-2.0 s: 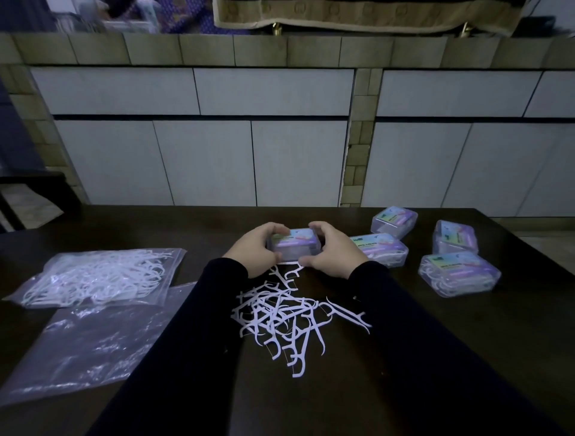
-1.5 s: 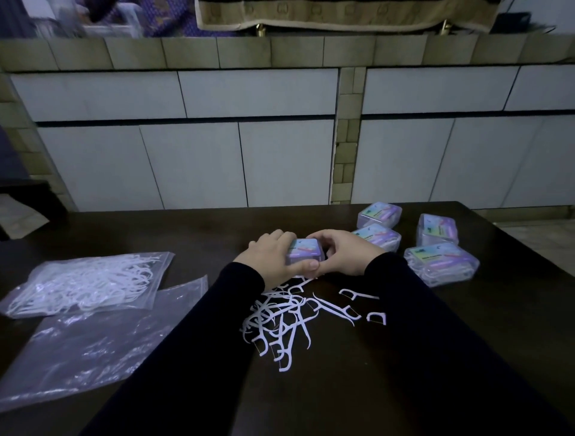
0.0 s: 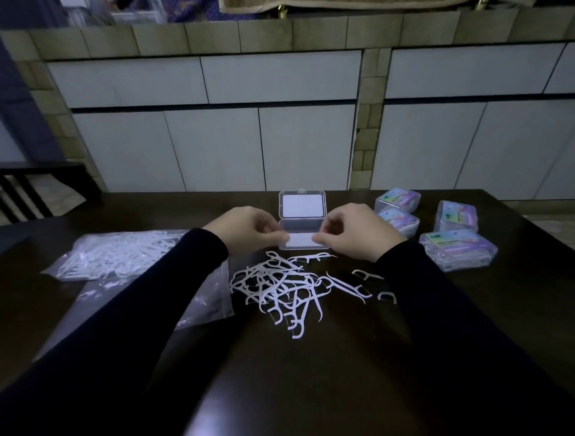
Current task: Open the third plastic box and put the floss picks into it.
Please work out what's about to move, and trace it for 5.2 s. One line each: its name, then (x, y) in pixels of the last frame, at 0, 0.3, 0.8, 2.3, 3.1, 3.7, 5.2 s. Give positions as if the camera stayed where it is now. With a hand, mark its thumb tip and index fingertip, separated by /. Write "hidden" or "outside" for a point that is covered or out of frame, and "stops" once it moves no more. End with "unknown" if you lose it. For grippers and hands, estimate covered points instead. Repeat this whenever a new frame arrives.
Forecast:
bunch of white floss picks: hidden hidden hidden (311, 226) (309, 198) (297, 234) hidden
bunch of white floss picks: hidden hidden hidden (271, 248) (276, 187) (278, 199) hidden
left hand: (292, 237)/(283, 233) (261, 306)/(260, 269) (270, 287)/(274, 265) (262, 244)/(268, 248) (274, 183)/(277, 181) (275, 183)/(278, 179) (261, 257)/(252, 252)
right hand: (307, 236)/(319, 237) (277, 308)/(284, 251) (303, 292)/(299, 254) (318, 233)/(321, 228) (321, 199)/(324, 193) (296, 223)/(297, 211) (341, 233)/(346, 229)

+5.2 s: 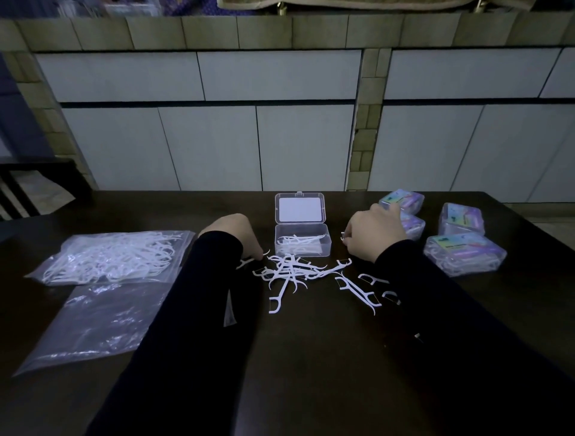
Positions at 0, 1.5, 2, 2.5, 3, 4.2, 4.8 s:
bunch of white floss picks: hidden (316, 273) (322, 260) (329, 219) (299, 239) hidden hidden
bunch of white floss picks: hidden (297, 279) (295, 266) (291, 197) (297, 204) (306, 233) hidden
left hand: (262, 260)/(252, 255) (300, 289)/(292, 282) (296, 274)/(287, 267) (284, 205)/(278, 203) (288, 209)/(288, 210) (304, 225)/(299, 219) (289, 234)/(287, 238)
right hand: (345, 235)/(349, 230) (326, 263)/(320, 255) (332, 251)/(331, 243) (341, 211)/(335, 208) (299, 231)/(298, 227) (307, 250)/(316, 215) (306, 251)/(316, 215)

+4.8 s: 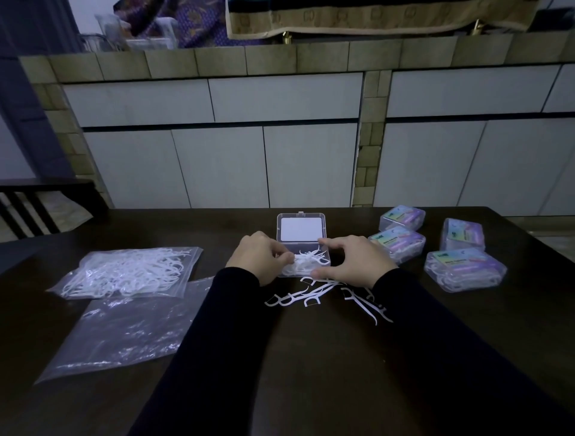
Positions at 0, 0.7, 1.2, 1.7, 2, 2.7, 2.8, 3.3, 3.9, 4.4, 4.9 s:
bunch of white floss picks: hidden hidden hidden hidden hidden hidden hidden (315, 291) (322, 289) stops
left hand: (292, 250)/(291, 253) (304, 254)/(319, 262) (297, 248)/(316, 260) (297, 248)/(311, 259) (310, 252)/(329, 258) (289, 242)/(290, 247) (293, 247)/(294, 253) (305, 244)/(308, 250) (317, 295)/(304, 292) (343, 302)/(323, 276) (314, 292)/(314, 287)
right hand: (308, 266)/(318, 231) (307, 267)/(316, 233) (308, 268)/(316, 233) (309, 267)/(316, 232) (310, 265)/(316, 234) (308, 268)/(318, 233) (309, 268)/(318, 233) (312, 263)/(323, 226) (407, 319)/(398, 299) (356, 311)/(379, 295) (356, 302)/(348, 262)

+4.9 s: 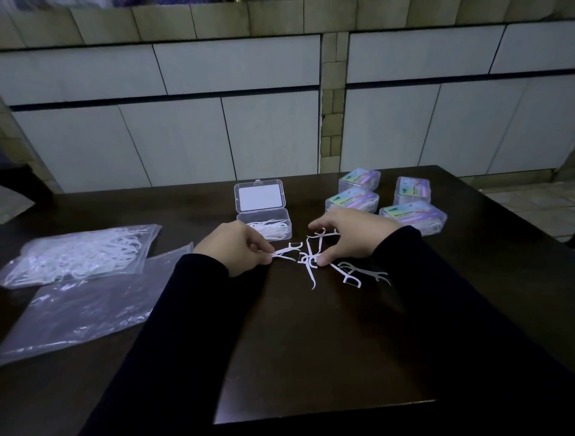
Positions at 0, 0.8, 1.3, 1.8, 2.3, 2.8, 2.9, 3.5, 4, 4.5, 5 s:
bunch of white floss picks: (285, 252) (290, 252) (290, 252) (291, 241) (237, 187) (246, 186) (254, 185) (245, 209) (248, 212) hidden hidden
bunch of white floss picks: hidden (333, 248) (333, 251) (320, 257) (264, 202) hidden hidden hidden hidden hidden hidden
bunch of white floss picks: hidden hidden hidden hidden hidden (324, 254) (324, 254) (324, 254) (324, 254) (324, 254) (336, 257)
left hand: (274, 255)/(275, 250) (278, 248)/(277, 256) (284, 250)/(281, 250) (281, 238)/(280, 237) (228, 197)/(233, 196) (237, 196)/(241, 195) (246, 193)/(250, 193) (257, 205)/(258, 205) (263, 206)/(259, 207) (253, 241)/(254, 242) (284, 252)/(278, 256)
right hand: (314, 260)/(307, 224) (335, 268)/(338, 251) (337, 269)/(349, 248) (317, 248)/(321, 240) (258, 193)/(256, 198) (262, 200)/(270, 192) (268, 209)/(280, 191) (272, 231)/(278, 207) (270, 234)/(277, 210) (311, 226)/(307, 222) (324, 245)/(324, 243)

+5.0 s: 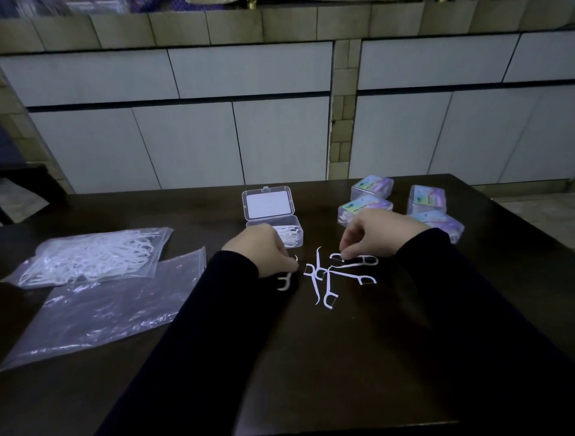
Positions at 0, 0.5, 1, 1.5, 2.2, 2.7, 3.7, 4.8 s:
bunch of white floss picks: (353, 267) (351, 269) (326, 263) (321, 260) (298, 217) (258, 219) hidden hidden
bunch of white floss picks: (321, 280) (322, 282) (301, 268) (300, 261) (266, 202) (246, 188) (274, 230) hidden
left hand: (297, 259)/(290, 263) (339, 283)/(302, 280) (309, 264)/(298, 262) (303, 261)/(291, 260) (269, 212)/(266, 221) (246, 200)/(246, 211) (265, 220)/(271, 224) (233, 209)/(237, 211)
right hand: (338, 253)/(337, 251) (344, 276)/(344, 259) (335, 262)/(330, 256) (333, 254)/(339, 247) (312, 211)/(313, 211) (266, 217)/(268, 213) (274, 242)/(284, 207) (257, 222)/(262, 212)

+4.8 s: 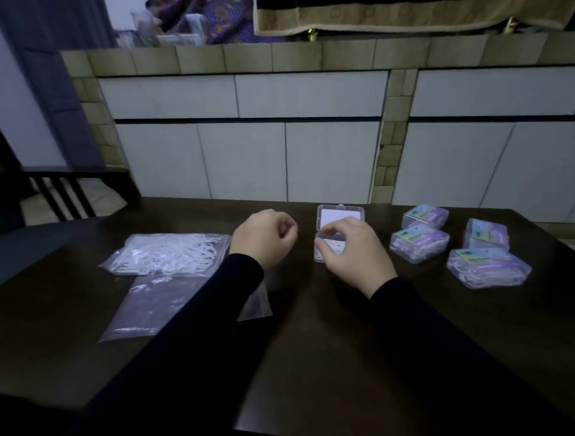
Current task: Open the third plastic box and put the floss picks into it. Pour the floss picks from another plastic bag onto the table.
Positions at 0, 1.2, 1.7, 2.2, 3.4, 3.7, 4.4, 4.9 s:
plastic bag full of floss picks: (169, 254) (212, 239) (233, 232) (240, 236) (252, 247) (257, 235) (265, 235) (264, 251)
left hand: (294, 225)/(296, 227) (248, 236)/(254, 243) (229, 215)/(233, 230) (229, 205)/(232, 220) (214, 216)/(210, 224) (212, 191)/(211, 203) (231, 165)/(224, 174) (215, 179)/(214, 187)
right hand: (315, 239)/(319, 231) (259, 224)/(256, 244) (268, 221)/(267, 236) (289, 227)/(290, 250) (288, 233)/(290, 239) (310, 226)/(305, 234) (310, 239)/(307, 251) (294, 241)/(290, 242)

